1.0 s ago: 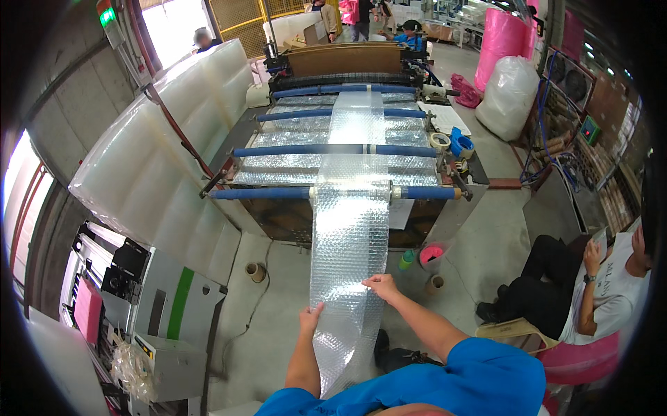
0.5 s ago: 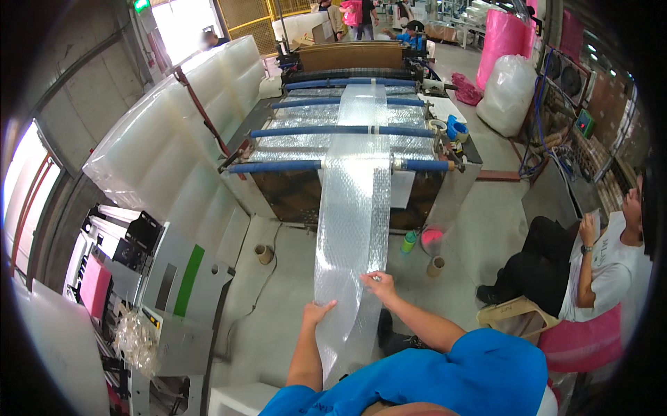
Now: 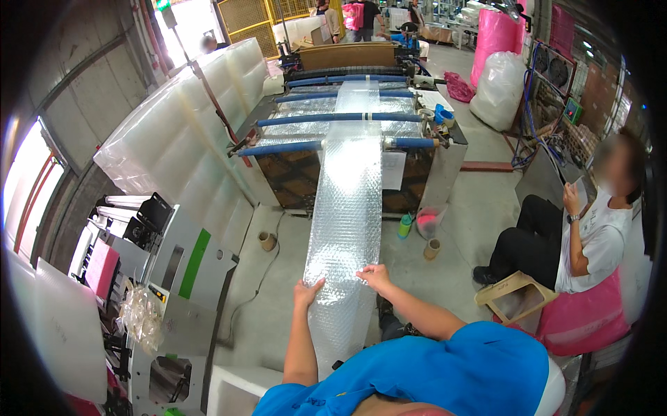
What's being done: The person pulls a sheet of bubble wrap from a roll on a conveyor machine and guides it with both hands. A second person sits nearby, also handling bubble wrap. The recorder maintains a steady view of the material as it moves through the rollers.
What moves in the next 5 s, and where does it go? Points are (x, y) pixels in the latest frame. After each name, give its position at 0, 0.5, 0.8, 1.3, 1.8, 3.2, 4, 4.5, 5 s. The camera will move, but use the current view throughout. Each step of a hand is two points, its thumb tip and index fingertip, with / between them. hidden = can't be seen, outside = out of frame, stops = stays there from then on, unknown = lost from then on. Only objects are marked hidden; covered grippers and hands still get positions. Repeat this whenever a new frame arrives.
long clear bubble wrap strip: (347, 220) (347, 225) (354, 223) (356, 211) (353, 208) (345, 227) (348, 213) (350, 190) (347, 182)
left hand: (324, 281)/(307, 282) (321, 300)/(311, 304) (331, 315)/(319, 319) (329, 312)/(317, 316) (332, 265)/(324, 271) (318, 274)/(309, 274) (318, 283)/(313, 289) (319, 254)/(314, 263) (313, 223)/(309, 234)
right hand: (356, 275)/(361, 274) (360, 283)/(363, 282) (367, 283)/(371, 283) (366, 286)/(370, 287) (369, 234)/(372, 236) (357, 279)/(359, 278) (358, 284)/(365, 285) (357, 258)/(366, 259) (355, 218)/(363, 219)

